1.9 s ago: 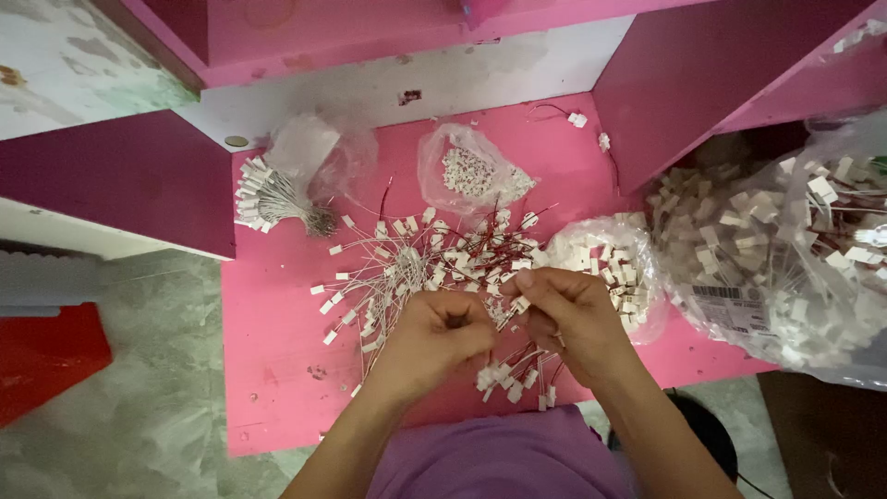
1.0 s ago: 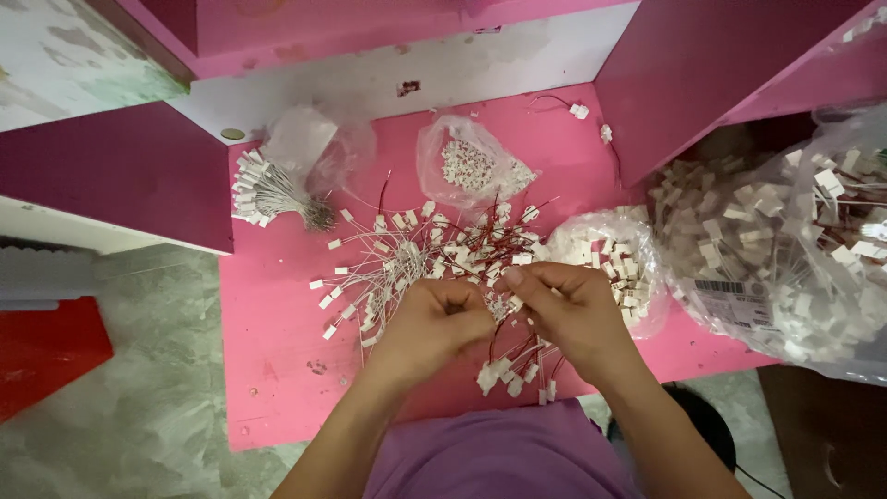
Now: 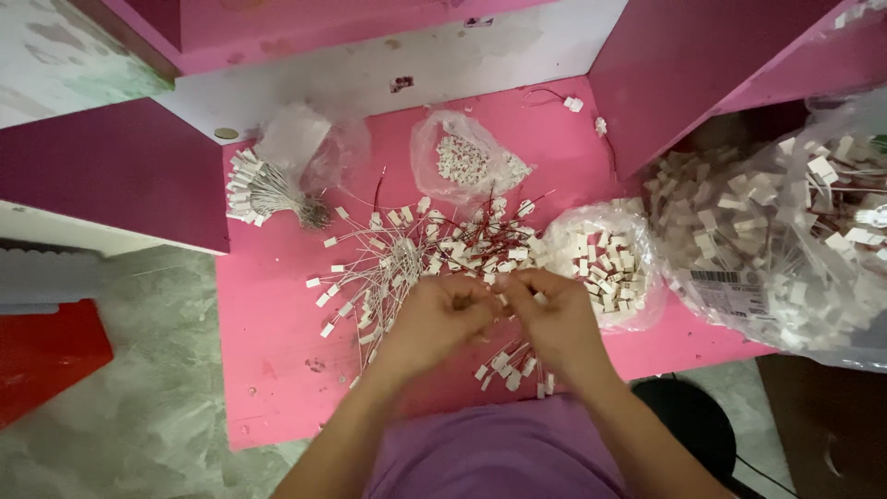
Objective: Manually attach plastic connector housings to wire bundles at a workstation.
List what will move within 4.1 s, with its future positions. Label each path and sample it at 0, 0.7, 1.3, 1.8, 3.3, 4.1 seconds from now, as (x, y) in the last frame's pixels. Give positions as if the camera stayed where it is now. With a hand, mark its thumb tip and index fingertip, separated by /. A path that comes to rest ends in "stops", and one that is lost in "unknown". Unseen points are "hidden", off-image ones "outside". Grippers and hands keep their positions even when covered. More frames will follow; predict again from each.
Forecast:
wire assembly with white connectors: (502, 305) (508, 336) (500, 328) (500, 304) (487, 361) (487, 361)
red wire with white connector: hidden hidden hidden hidden (473, 273) (482, 327)
left hand: (492, 310)/(497, 316) (462, 303)/(460, 298) (491, 312)/(495, 292) (491, 312)/(488, 289) (479, 275)/(467, 270) (480, 297)/(485, 298)
right hand: (504, 282)/(496, 290) (513, 306)/(510, 318) (509, 300)/(498, 308) (518, 285)/(514, 292) (503, 296)/(495, 309) (499, 301)/(490, 321)

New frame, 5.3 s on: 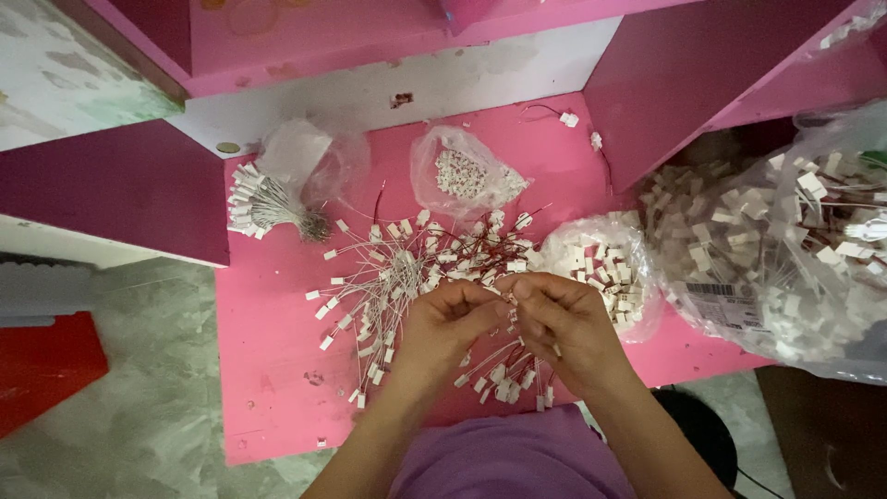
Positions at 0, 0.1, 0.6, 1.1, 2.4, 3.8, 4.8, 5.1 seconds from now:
red wire with white connector: (499, 297) (499, 297) (492, 311) (495, 310) (490, 317) (472, 326) (486, 355) (492, 355)
cream connector housing: hidden hidden (528, 331) hidden (517, 305) (520, 312) hidden hidden
left hand: (496, 311)/(499, 307) (496, 313)/(497, 309) (480, 311)/(483, 307) (486, 314)/(488, 310) (480, 324)/(480, 324) (476, 301)/(477, 304) (468, 302)/(468, 298) (462, 310)/(467, 297)
right hand: (523, 289)/(501, 286) (521, 290)/(499, 291) (516, 301)/(502, 298) (508, 296)/(502, 301) (516, 316)/(501, 304) (518, 318)/(505, 305) (505, 330)/(498, 339) (512, 327)/(504, 336)

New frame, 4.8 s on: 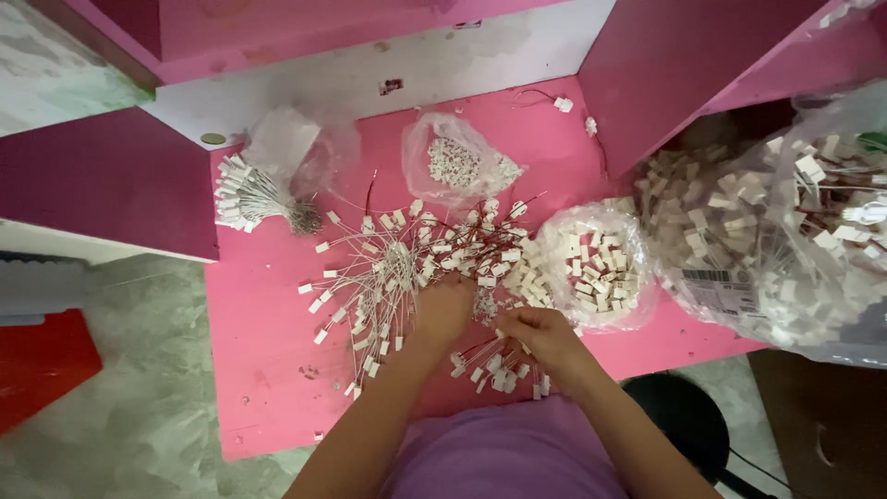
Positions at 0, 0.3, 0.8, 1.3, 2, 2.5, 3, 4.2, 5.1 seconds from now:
red wire with white connector: (482, 347) (488, 347) (489, 347) (506, 316) (504, 318) (498, 335) (487, 334) (457, 382) (451, 393)
cream connector housing: hidden hidden hidden (532, 330) (540, 336) (538, 354) (524, 352) (459, 351) (446, 352)
white wire with plug: hidden hidden hidden hidden hidden hidden hidden (374, 365) (402, 335)
left hand: (464, 293)/(464, 289) (458, 301)/(463, 288) (458, 302)/(454, 291) (496, 300)/(502, 287) (495, 327)/(494, 305) (488, 343)/(489, 322) (476, 342)/(477, 320) (362, 341)/(367, 353) (407, 324)/(420, 323)
right hand: (501, 321)/(495, 330) (509, 318)/(501, 328) (504, 323)/(504, 338) (514, 299)/(503, 304) (514, 300)/(511, 301) (506, 319)/(513, 324) (495, 316)/(502, 322) (440, 332)/(442, 330) (420, 333)/(419, 343)

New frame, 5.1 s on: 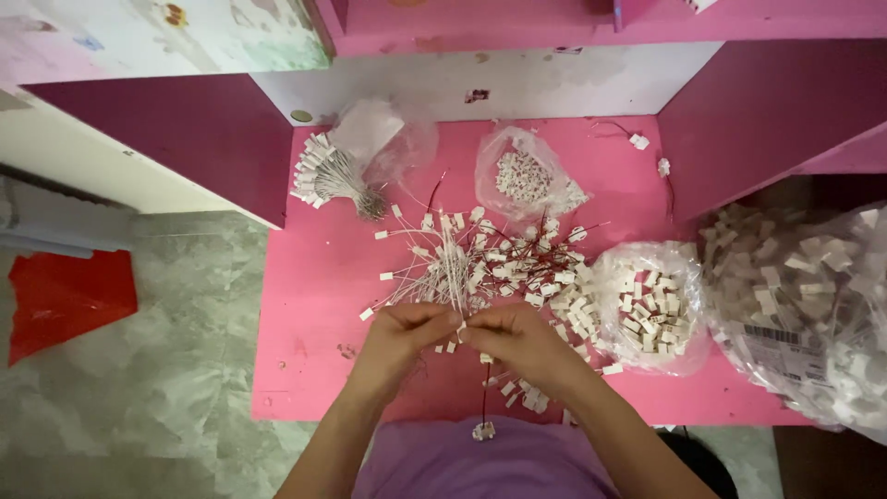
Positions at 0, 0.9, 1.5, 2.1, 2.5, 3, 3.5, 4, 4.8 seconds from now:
red wire with white connector: (485, 399) (522, 363) (508, 352) (513, 328) (525, 330) (545, 359) (541, 360) (541, 340) (534, 359)
cream connector housing: (486, 358) (546, 323) (535, 317) (533, 329) (531, 337) (562, 349) (560, 341) (543, 336) (540, 349)
white wire with plug: (446, 333) (451, 376) (471, 338) (460, 364) (453, 381) (515, 367) (514, 347) (511, 376) (510, 370)
left hand: (455, 323)/(464, 324) (504, 322)/(515, 328) (507, 313)/(507, 322) (509, 332)/(504, 343) (513, 322)/(517, 330) (482, 314)/(480, 312) (501, 314)/(500, 303) (534, 331)/(536, 310) (518, 333)/(523, 316)
right hand: (465, 334)/(460, 344) (535, 290)/(525, 295) (530, 287)/(518, 298) (524, 295)/(515, 293) (519, 297)/(511, 300) (579, 303)/(564, 318) (563, 316)/(547, 330) (554, 314)/(542, 323) (539, 330)/(522, 336)

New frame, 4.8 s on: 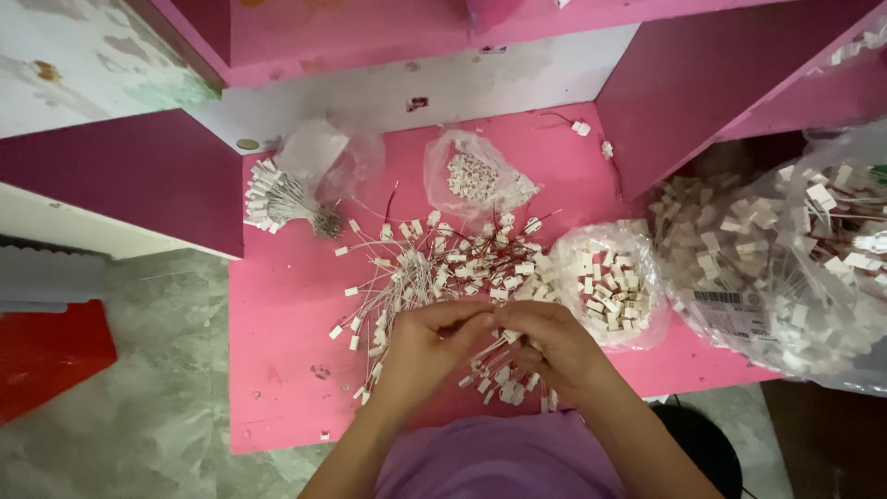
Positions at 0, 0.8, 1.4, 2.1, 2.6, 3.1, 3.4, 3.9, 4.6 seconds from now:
red wire with white connector: (504, 347) (502, 326) (513, 365) hidden hidden hidden hidden hidden hidden
cream connector housing: (510, 335) (501, 316) (521, 354) hidden hidden hidden hidden hidden hidden
red wire with white connector: hidden hidden hidden (527, 265) (490, 309) (474, 350) (470, 355) (467, 359) (462, 360)
left hand: (483, 323)/(488, 306) (492, 329)/(496, 302) (503, 364)/(507, 352) (500, 344)/(501, 333) (489, 291)/(493, 282) (483, 313)/(499, 318) (483, 318)/(502, 326) (488, 323)/(499, 333) (472, 325)/(482, 337)
right hand: (506, 317)/(492, 326) (512, 304)/(512, 311) (529, 337)/(529, 349) (526, 272)/(537, 256) (487, 326)/(493, 322) (512, 289)/(499, 295) (510, 292)/(500, 298) (502, 295)/(494, 302) (515, 311)/(496, 303)

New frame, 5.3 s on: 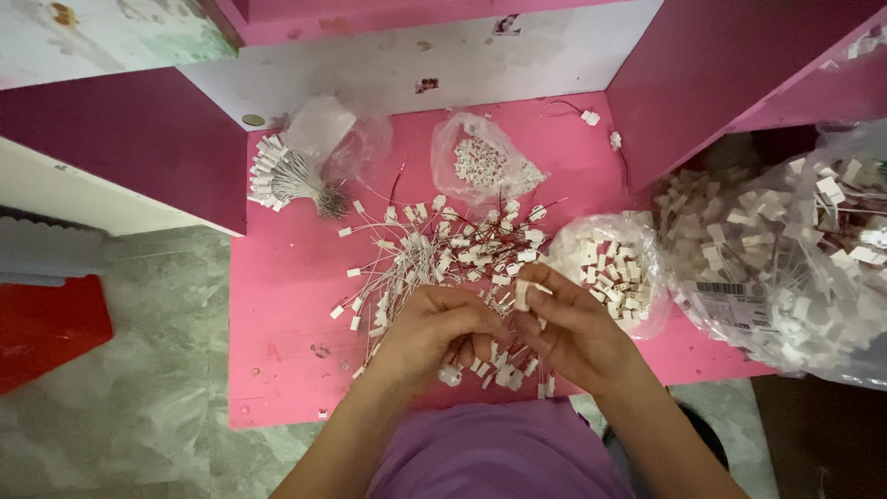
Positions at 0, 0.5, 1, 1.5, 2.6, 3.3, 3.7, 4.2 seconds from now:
red wire with white connector: (471, 347) (479, 356) (482, 361) (476, 357) (474, 345) (466, 340) (486, 309) (487, 309)
cream connector housing: (524, 295) (525, 280) (526, 277) (525, 279) (515, 276) (511, 285) (500, 298) (500, 300)
left hand: (487, 317)/(498, 330) (490, 314)/(501, 323) (489, 309)/(496, 322) (486, 306)/(492, 321) (495, 304)/(506, 313) (493, 302)/(506, 316) (478, 311)/(484, 321) (484, 314)/(482, 323)
right hand: (535, 297)/(516, 275) (544, 278)/(521, 263) (546, 277)/(526, 258) (542, 278)/(522, 261) (531, 278)/(512, 263) (523, 284)/(499, 276) (514, 286)/(497, 290) (510, 296)/(492, 294)

